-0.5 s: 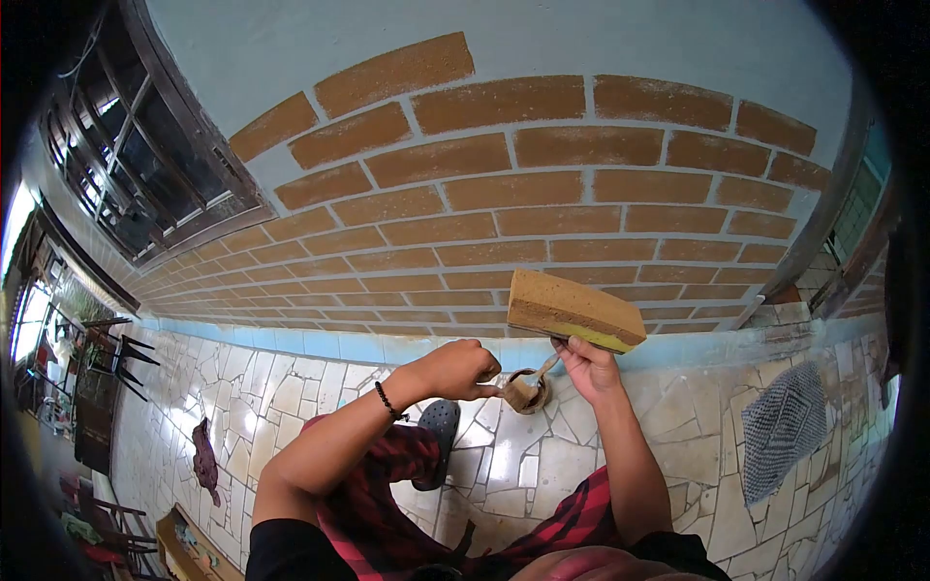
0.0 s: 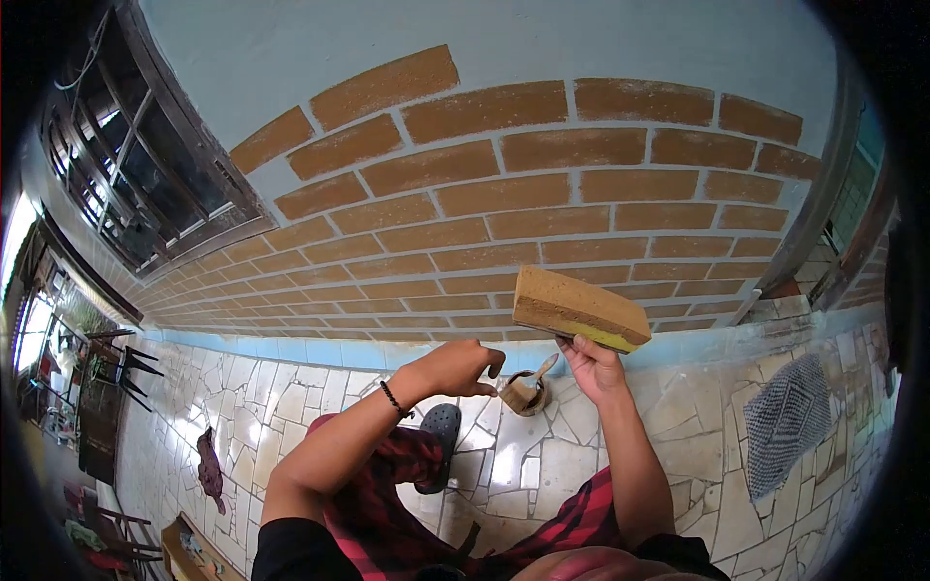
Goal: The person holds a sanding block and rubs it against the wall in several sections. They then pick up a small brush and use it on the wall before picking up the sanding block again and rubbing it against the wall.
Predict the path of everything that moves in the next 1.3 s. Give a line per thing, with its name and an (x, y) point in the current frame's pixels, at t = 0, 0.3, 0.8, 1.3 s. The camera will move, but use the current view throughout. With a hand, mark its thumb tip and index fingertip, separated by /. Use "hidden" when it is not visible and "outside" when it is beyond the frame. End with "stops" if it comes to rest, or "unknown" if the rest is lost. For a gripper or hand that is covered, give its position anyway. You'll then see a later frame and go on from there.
brown and yellow sponge block: (580, 309) (592, 307) (594, 308) (643, 327)
left hand: (496, 393)/(486, 375) (506, 406)/(498, 383) (569, 380)/(569, 335) (619, 350)/(625, 310)
right hand: (579, 339)/(579, 310) (589, 337)/(591, 310) (586, 335)/(587, 315) (632, 356)/(642, 330)

